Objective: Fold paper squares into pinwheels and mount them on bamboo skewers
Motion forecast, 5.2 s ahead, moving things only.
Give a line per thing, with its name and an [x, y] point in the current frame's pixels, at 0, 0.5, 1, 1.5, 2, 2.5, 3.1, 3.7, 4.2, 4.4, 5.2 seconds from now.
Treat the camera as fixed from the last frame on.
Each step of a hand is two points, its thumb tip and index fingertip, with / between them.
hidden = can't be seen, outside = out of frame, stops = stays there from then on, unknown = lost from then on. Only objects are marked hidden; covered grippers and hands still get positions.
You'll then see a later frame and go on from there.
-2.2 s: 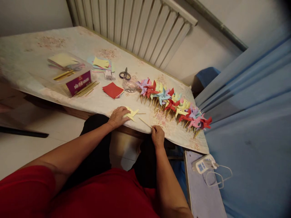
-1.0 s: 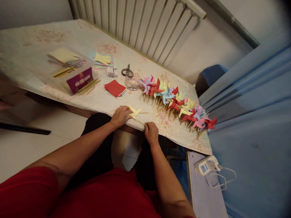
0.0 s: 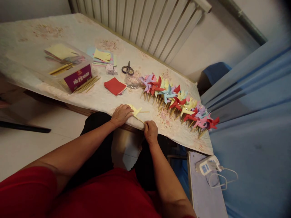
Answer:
bamboo skewer: [140, 121] [141, 120] [141, 120] [141, 120] [142, 121] [150, 122] [151, 122] [153, 122] [152, 121] [152, 121] [147, 115]
left hand: [133, 114]/[133, 112] [132, 113]/[133, 112] [133, 113]/[133, 112] [132, 113]/[133, 112] [132, 113]/[133, 112] [123, 109]/[125, 108] [124, 112]/[126, 112] [125, 112]/[126, 112] [129, 120]/[128, 116] [131, 122]/[129, 120] [136, 123]/[133, 122]
right hand: [146, 123]/[144, 125] [146, 123]/[143, 124] [146, 123]/[144, 124] [147, 123]/[144, 124] [147, 124]/[145, 125] [157, 128]/[155, 128] [157, 128]/[154, 129] [159, 128]/[155, 126] [158, 127]/[154, 125] [158, 127]/[155, 125] [152, 118]/[148, 115]

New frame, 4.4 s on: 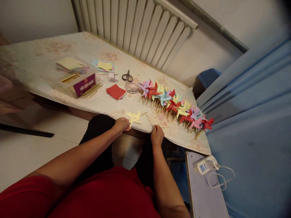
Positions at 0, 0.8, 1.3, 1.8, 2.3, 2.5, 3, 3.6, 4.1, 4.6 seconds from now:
bamboo skewer: [150, 122] [146, 117] [148, 123] [145, 127] [144, 127] [142, 126] [142, 124] [142, 124] [154, 127] [158, 124]
left hand: [131, 124]/[129, 122] [135, 124]/[133, 123] [131, 121]/[133, 120] [134, 119]/[136, 117] [134, 119]/[135, 117] [134, 119]/[135, 118] [135, 118]/[136, 118] [135, 118]/[135, 117] [133, 113]/[135, 111] [132, 105]/[134, 107]
right hand: [155, 128]/[153, 127] [150, 120]/[146, 117] [154, 127]/[151, 126] [151, 131]/[148, 131] [149, 131]/[146, 130] [148, 130]/[145, 129] [148, 128]/[144, 127] [148, 128]/[144, 127] [160, 133]/[157, 131] [163, 130]/[160, 128]

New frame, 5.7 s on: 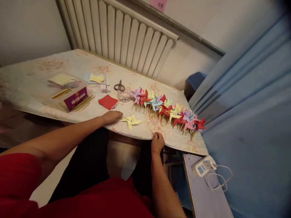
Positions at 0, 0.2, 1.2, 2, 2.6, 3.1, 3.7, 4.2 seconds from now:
yellow paper pinwheel on a stick: [131, 121] [133, 116] [132, 107] [138, 102] [141, 102] [142, 105] [142, 105] hidden
bamboo skewer: [152, 129] [152, 129] [147, 128] [138, 121] [132, 113] stops
left hand: [120, 118]/[119, 119] [121, 122]/[120, 122] [133, 121]/[131, 121] [138, 115]/[136, 115] stops
right hand: [157, 135]/[155, 133] [156, 135]/[154, 133] [153, 133]/[150, 130] [144, 125]/[140, 123] [139, 116]/[137, 118] [144, 113]/[141, 114] [139, 114]/[138, 115] unknown

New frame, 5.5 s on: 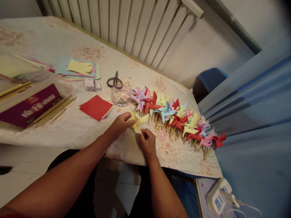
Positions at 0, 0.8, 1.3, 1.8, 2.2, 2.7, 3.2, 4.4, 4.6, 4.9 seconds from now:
yellow paper pinwheel on a stick: [138, 122] [138, 122] [138, 122] [142, 119] [142, 118] [141, 118] [140, 119] [144, 118] stops
left hand: [137, 121]/[135, 121] [136, 121]/[136, 120] [137, 121]/[136, 120] [128, 111]/[129, 116] [125, 111]/[127, 116] [126, 112]/[127, 116] [126, 113]/[127, 116] stops

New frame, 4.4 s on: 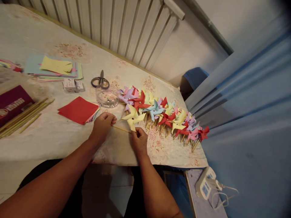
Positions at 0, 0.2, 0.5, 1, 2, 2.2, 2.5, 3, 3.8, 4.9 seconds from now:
yellow paper pinwheel on a stick: [133, 119] [133, 119] [133, 119] [137, 119] [148, 135] [146, 135] [144, 135] [144, 134] [141, 135] [139, 136]
bamboo skewer: [122, 129] [122, 129] [122, 129] [124, 130] [113, 141] [113, 142] [112, 142] stops
left hand: [114, 116]/[115, 118] [114, 116]/[115, 119] [115, 117]/[115, 119] [116, 124]/[119, 124] [111, 137]/[109, 137] [110, 136]/[108, 136] [108, 135]/[108, 136] stops
right hand: [133, 130]/[131, 132] [133, 131]/[131, 133] [132, 131]/[131, 133] [136, 133]/[134, 134] [145, 151]/[143, 152] [143, 151]/[141, 151] [142, 150]/[140, 151] [141, 150]/[139, 149] [140, 151]/[137, 151] [139, 152]/[137, 152]

